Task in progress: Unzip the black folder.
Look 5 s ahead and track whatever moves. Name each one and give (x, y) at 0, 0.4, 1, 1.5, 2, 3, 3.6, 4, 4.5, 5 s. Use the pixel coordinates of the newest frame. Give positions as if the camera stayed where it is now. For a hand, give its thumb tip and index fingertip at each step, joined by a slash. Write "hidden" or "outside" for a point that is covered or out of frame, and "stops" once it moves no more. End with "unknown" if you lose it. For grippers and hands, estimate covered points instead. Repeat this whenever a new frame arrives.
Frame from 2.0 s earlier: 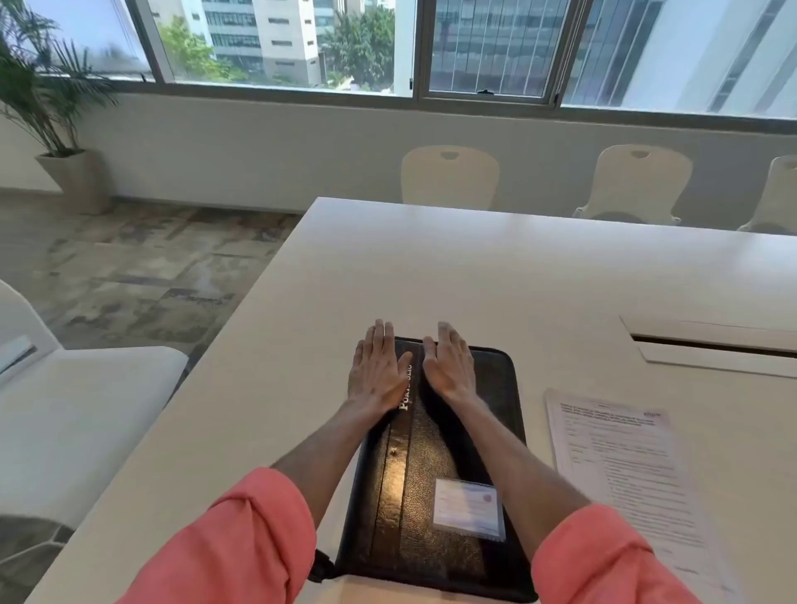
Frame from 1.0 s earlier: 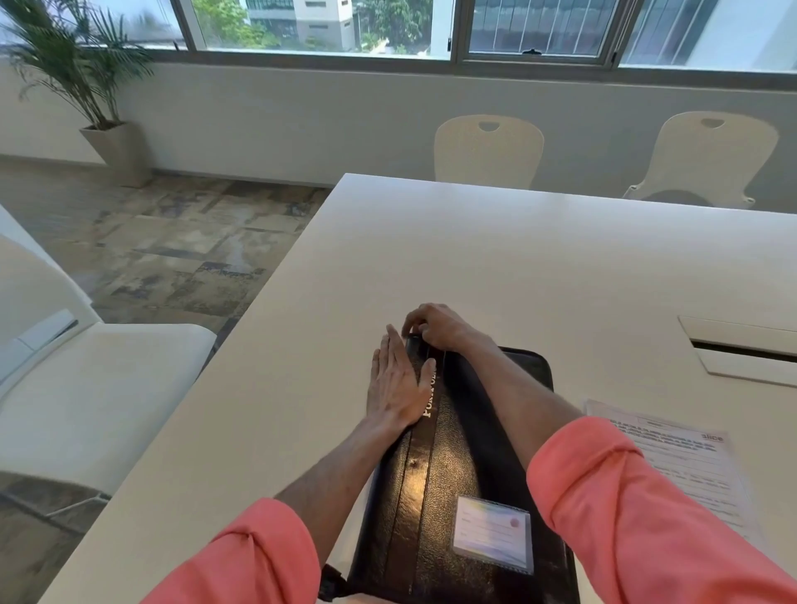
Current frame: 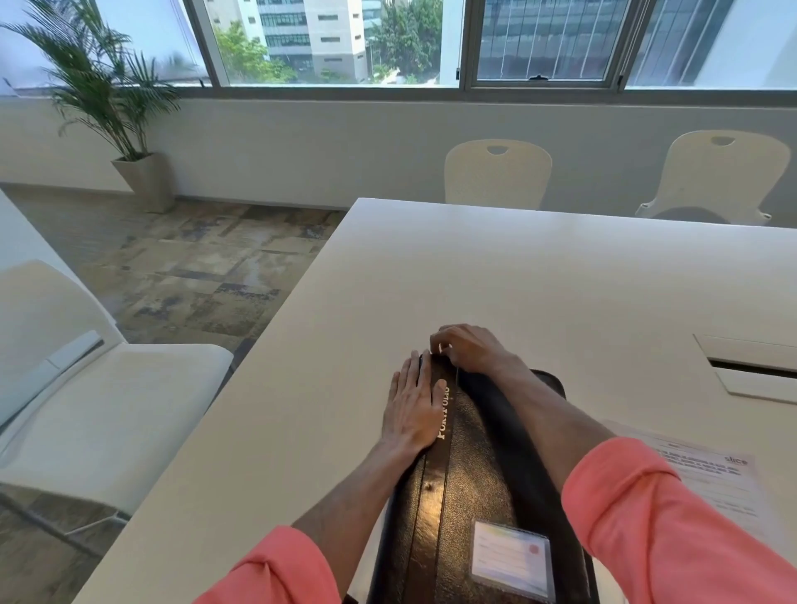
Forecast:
left hand: (439, 379)/(423, 349) (440, 378)/(422, 348) (440, 380)/(422, 348) (441, 381)/(423, 350) (442, 383)/(424, 352) (451, 475)/(446, 426) (454, 484)/(447, 431) (454, 486)/(445, 433) (451, 482)/(443, 431) (450, 479)/(442, 429)
right hand: (452, 346)/(441, 351) (445, 342)/(443, 347) (518, 352)/(510, 357) (579, 390)/(575, 385) (584, 450)/(585, 445) (592, 495)/(587, 483) outside outside outside outside

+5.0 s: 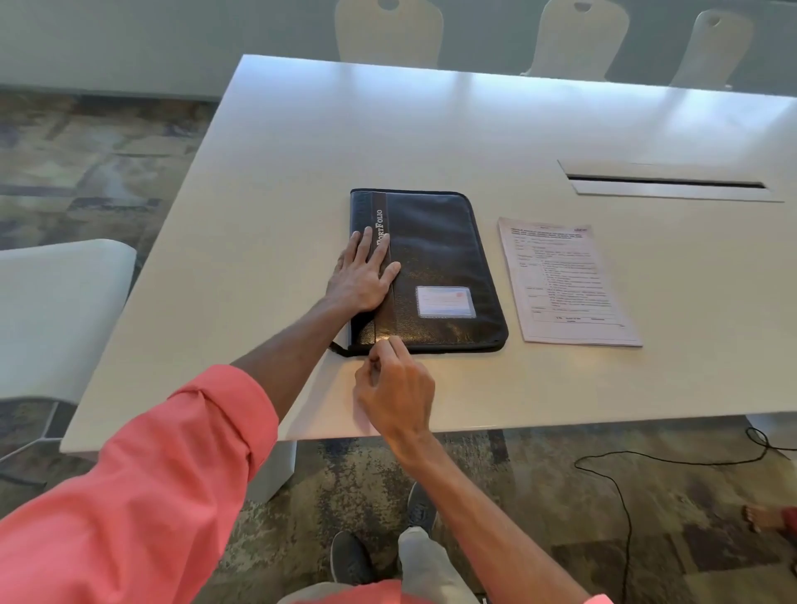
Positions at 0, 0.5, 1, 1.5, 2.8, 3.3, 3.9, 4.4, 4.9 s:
left hand: (396, 262)/(383, 233) (397, 262)/(383, 234) (378, 286)/(382, 250) (339, 320)/(337, 310) (349, 364)/(335, 363) (316, 368)/(305, 365) (361, 287)/(346, 267) (384, 291)/(360, 270) (384, 285)/(369, 286)
right hand: (372, 365)/(375, 365) (367, 361)/(370, 361) (362, 362)/(364, 365) (400, 311)/(400, 341) (376, 305)/(380, 277) (377, 307)/(382, 278) (466, 290)/(483, 269) (488, 289)/(501, 294) (500, 266)/(510, 263)

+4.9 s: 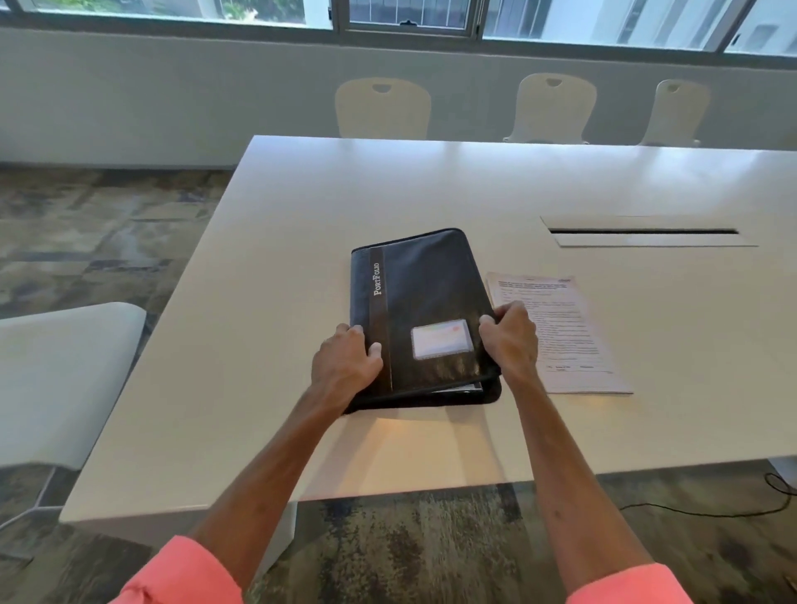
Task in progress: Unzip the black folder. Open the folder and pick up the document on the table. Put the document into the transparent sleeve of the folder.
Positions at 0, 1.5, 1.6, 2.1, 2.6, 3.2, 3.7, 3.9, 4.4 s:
black zippered portfolio folder: (420, 318) (345, 331) stops
printed paper document: (557, 330) (557, 330) (557, 330) (557, 330) (557, 330) (557, 330) (556, 330) (562, 323) (620, 231)
left hand: (377, 342)/(363, 342) (227, 327)/(188, 317) (233, 332)/(190, 320) (280, 299)/(230, 289) (493, 300)/(467, 276) (519, 323)/(494, 293) (519, 325)/(494, 293) (523, 301)/(492, 273) (568, 215)/(572, 211)
right hand: (486, 319)/(496, 316) (311, 340)/(314, 310) (311, 340)/(314, 311) (356, 326)/(359, 299) (511, 306)/(514, 285) (581, 303)/(596, 304) (580, 304)/(580, 302) (588, 299)/(576, 297) (648, 229)/(645, 224)

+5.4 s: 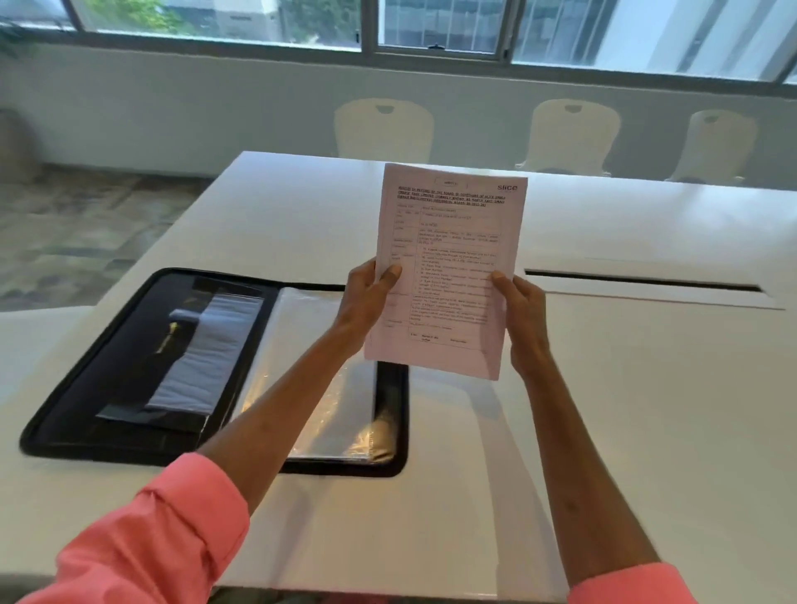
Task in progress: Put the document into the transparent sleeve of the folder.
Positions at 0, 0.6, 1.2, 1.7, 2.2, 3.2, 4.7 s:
printed paper document: (445, 271) (331, 271) (343, 218) (383, 208) (388, 204) (340, 215) (343, 236)
left hand: (396, 265)/(408, 259) (297, 253)/(306, 252) (253, 240)/(257, 234) (321, 314)/(327, 291) (313, 311)/(316, 305) (323, 312)/(324, 289) (284, 285)/(286, 279)
right hand: (494, 276)/(479, 276) (372, 271)/(371, 268) (376, 249)/(378, 245) (399, 244)/(405, 238) (404, 241)/(410, 231) (368, 239)/(370, 235) (376, 251)/(378, 246)

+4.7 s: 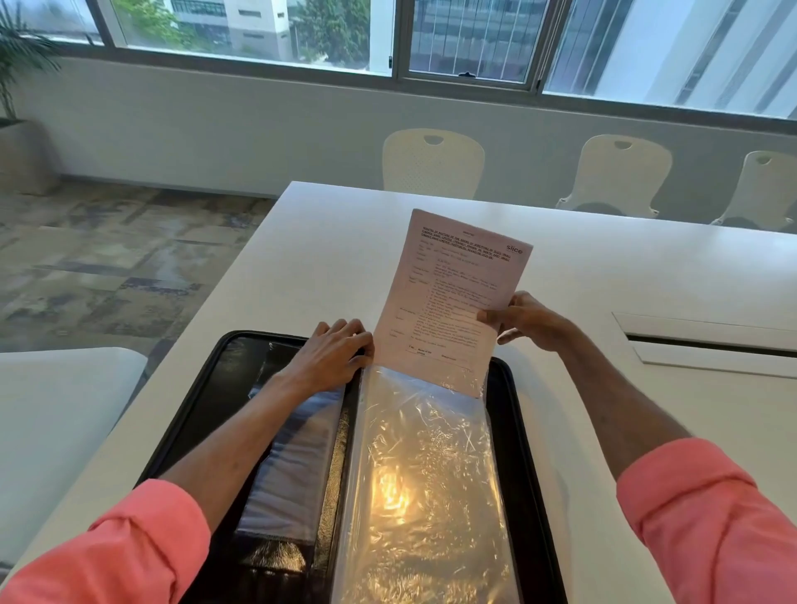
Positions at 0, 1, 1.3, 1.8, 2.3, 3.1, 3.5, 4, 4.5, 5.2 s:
printed paper document: (448, 303) (445, 296) (447, 304) (438, 316) (433, 337) (427, 355) (426, 359) (427, 379) (423, 394) (425, 463)
left hand: (371, 354)/(370, 345) (373, 352)/(374, 345) (374, 348)/(374, 341) (419, 365)/(418, 350) (437, 357)/(435, 356) (485, 359)/(479, 357) (437, 361)/(432, 357) (417, 368)/(422, 363) (403, 363)/(403, 360) (409, 358)/(405, 355)
right hand: (481, 319)/(477, 310) (480, 307)/(475, 302) (480, 316)/(476, 312) (469, 319)/(463, 312) (465, 341)/(459, 329) (458, 330)/(454, 333) (462, 307)/(455, 309) (467, 324)/(458, 319) (446, 321)/(437, 316) (450, 363)/(439, 365)

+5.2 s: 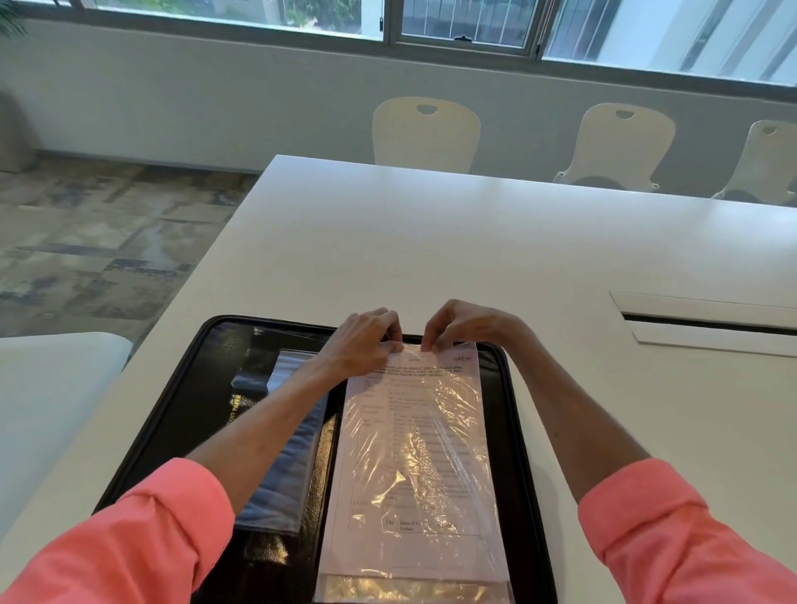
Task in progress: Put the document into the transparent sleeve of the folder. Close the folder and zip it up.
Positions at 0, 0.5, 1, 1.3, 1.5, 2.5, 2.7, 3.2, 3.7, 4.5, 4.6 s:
black zippered portfolio folder: (324, 461) (324, 461) (324, 461) (324, 461) (324, 461) (324, 461) (328, 460) (326, 471) (387, 470) (440, 443) (439, 444)
printed paper document: (413, 451) (413, 459) (415, 469) (416, 477) (416, 477) (416, 477) (416, 477) (416, 477) (416, 477) hidden hidden
left hand: (398, 342)/(394, 339) (400, 343)/(396, 337) (400, 344)/(394, 338) (393, 346)/(383, 330) (380, 368)/(371, 338) (150, 456)/(139, 414) (141, 450)/(130, 410) (68, 400)/(100, 370) (307, 412)/(328, 360) (442, 475)/(430, 415) (441, 476)/(428, 417)
right hand: (441, 346)/(430, 349) (435, 359)/(433, 353) (445, 352)/(437, 358) (468, 338)/(460, 337) (467, 345)/(455, 345) (212, 451)/(243, 398) (205, 452)/(238, 401) (219, 422)/(230, 405) (379, 338)/(344, 378) (524, 456)/(527, 437) (514, 461)/(529, 419)

